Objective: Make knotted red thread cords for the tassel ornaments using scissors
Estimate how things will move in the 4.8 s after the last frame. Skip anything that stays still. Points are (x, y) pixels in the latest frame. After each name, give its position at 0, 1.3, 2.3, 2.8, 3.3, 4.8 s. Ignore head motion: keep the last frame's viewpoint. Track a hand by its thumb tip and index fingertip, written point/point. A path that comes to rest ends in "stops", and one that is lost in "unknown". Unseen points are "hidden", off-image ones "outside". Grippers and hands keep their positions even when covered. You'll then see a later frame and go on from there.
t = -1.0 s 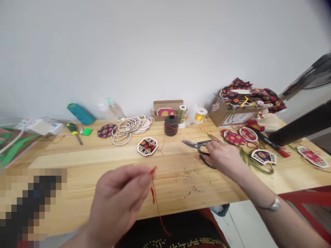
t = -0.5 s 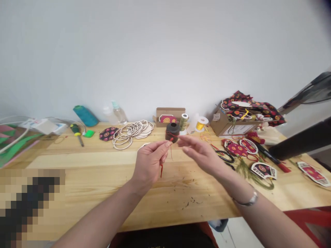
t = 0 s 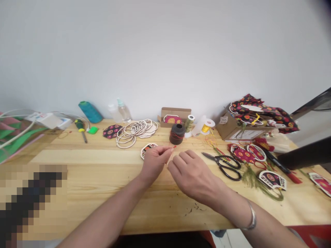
knotted red thread cord: (172, 149) (180, 152) (171, 146) (172, 146) (175, 149) (178, 151)
left hand: (174, 151)/(176, 154) (181, 155)/(182, 155) (174, 146)/(171, 147) (174, 147)/(172, 148) (176, 149)/(175, 150) (177, 152)/(178, 156)
right hand: (175, 165)/(173, 170) (182, 153)/(184, 162) (190, 158)/(190, 164) (182, 154)/(181, 150) (179, 154)/(181, 155) (178, 154)/(181, 152)

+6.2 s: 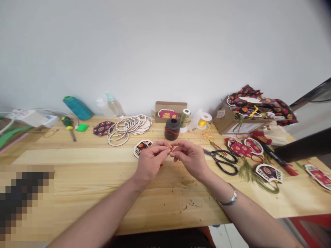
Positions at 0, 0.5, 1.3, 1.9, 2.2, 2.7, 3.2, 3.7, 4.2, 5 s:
knotted red thread cord: (172, 148) (172, 148) (169, 145) (166, 145) (166, 144) (165, 145) (165, 145) (166, 145) (173, 151) (175, 151)
left hand: (171, 149)/(174, 152) (168, 151)/(175, 153) (167, 147)/(170, 147) (167, 144)/(167, 145) (166, 144)/(167, 142) (164, 142)/(166, 142) (164, 142)/(166, 142) (164, 142)/(167, 143) (173, 150)/(176, 153) (174, 154)/(178, 154)
right hand: (171, 153)/(171, 146) (170, 152)/(170, 149) (170, 156)/(166, 160) (161, 175)/(159, 182) (157, 186)/(158, 193) (162, 186)/(164, 192) (165, 197)/(167, 206) (166, 203)/(171, 206) (176, 147)/(175, 151) (177, 147)/(178, 153)

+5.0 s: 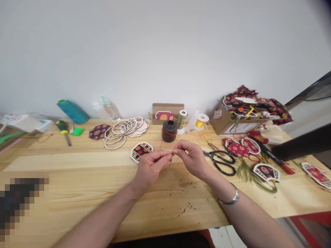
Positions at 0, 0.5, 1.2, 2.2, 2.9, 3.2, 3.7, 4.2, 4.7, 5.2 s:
knotted red thread cord: (172, 153) (166, 149) (168, 148) (170, 151) (171, 151) (172, 151) (169, 150) stops
left hand: (171, 156)/(175, 156) (165, 151)/(168, 151) (166, 151)/(168, 155) (170, 153)/(171, 159) (170, 153)/(172, 156) (169, 153)/(173, 153) (166, 152)/(171, 154) stops
right hand: (174, 149)/(175, 155) (164, 158)/(161, 153) (172, 148)/(169, 147) (171, 149)/(173, 154) (171, 150)/(172, 150) (170, 149)/(173, 150) (170, 147)/(173, 150) (172, 152)/(168, 150) stops

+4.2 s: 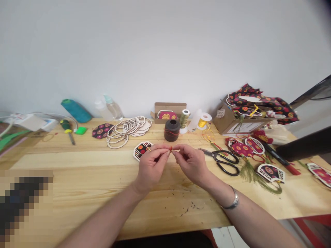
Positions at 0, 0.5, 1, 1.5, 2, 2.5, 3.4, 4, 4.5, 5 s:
knotted red thread cord: (171, 149) (171, 149) (171, 148) (171, 148) (168, 148) (170, 148) (176, 154) (174, 152) (174, 156) (175, 155)
left hand: (168, 152)/(173, 152) (168, 152)/(173, 152) (168, 151)/(173, 152) (170, 151)/(173, 151) (167, 149)/(170, 150) (168, 150)/(172, 152) (175, 156)/(179, 157) (171, 152)/(175, 153) (173, 155)/(175, 162) (171, 154)/(176, 156)
right hand: (175, 151)/(171, 150) (174, 151)/(172, 151) (174, 152)/(170, 152) (177, 155)/(171, 151) (172, 153)/(170, 154) (175, 147)/(175, 150) (178, 144)/(181, 148) (175, 151)/(172, 148) (174, 149)/(178, 154) (174, 149)/(179, 154)

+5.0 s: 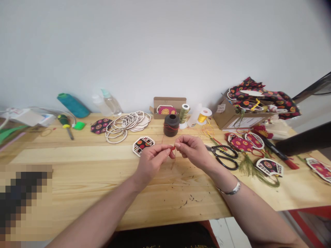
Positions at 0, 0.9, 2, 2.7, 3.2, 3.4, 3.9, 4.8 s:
knotted red thread cord: (174, 149) (174, 149) (167, 143) (167, 143) (169, 143) (169, 142) (174, 148) (175, 148)
left hand: (170, 149)/(175, 150) (173, 150)/(177, 152) (166, 142)/(167, 149) (165, 142)/(167, 149) (167, 143)/(169, 149) (167, 144)/(170, 150) (173, 148)/(174, 157) (173, 151)/(176, 155)
right hand: (173, 143)/(178, 149) (174, 144)/(177, 149) (170, 146)/(171, 153) (170, 148)/(171, 155) (172, 145)/(174, 153) (171, 145)/(174, 152) (174, 141)/(176, 147) (174, 140)/(178, 147)

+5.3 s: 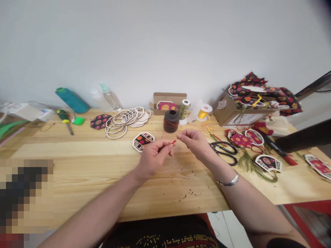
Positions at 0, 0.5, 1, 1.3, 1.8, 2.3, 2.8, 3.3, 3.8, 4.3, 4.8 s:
left hand: (172, 145)/(174, 150) (174, 148)/(175, 158) (174, 149)/(175, 157) (173, 147)/(173, 155) (171, 144)/(171, 156) (170, 141)/(175, 142) (172, 145)/(177, 144) (171, 144)/(174, 149) (173, 148)/(174, 153) stops
right hand: (175, 134)/(179, 140) (176, 134)/(180, 140) (177, 133)/(180, 139) (177, 135)/(175, 138) (174, 143)/(173, 143) (175, 139)/(178, 143) (174, 140)/(177, 144) (174, 142)/(173, 143) stops

